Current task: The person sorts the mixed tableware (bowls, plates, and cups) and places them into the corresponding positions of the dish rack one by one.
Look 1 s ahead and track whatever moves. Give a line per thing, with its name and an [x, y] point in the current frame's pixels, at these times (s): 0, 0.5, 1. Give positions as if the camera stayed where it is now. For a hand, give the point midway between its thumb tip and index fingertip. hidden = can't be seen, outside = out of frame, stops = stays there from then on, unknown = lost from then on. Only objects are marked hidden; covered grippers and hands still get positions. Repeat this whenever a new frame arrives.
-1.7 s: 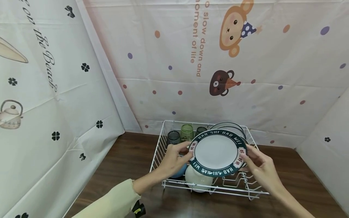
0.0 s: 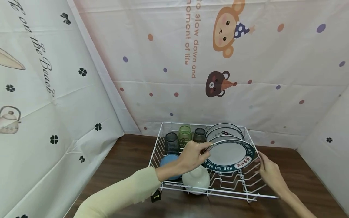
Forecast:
white plate with dark green lettered rim: [228, 156] [232, 159] [231, 164]
left hand: [213, 148] [218, 152] [220, 158]

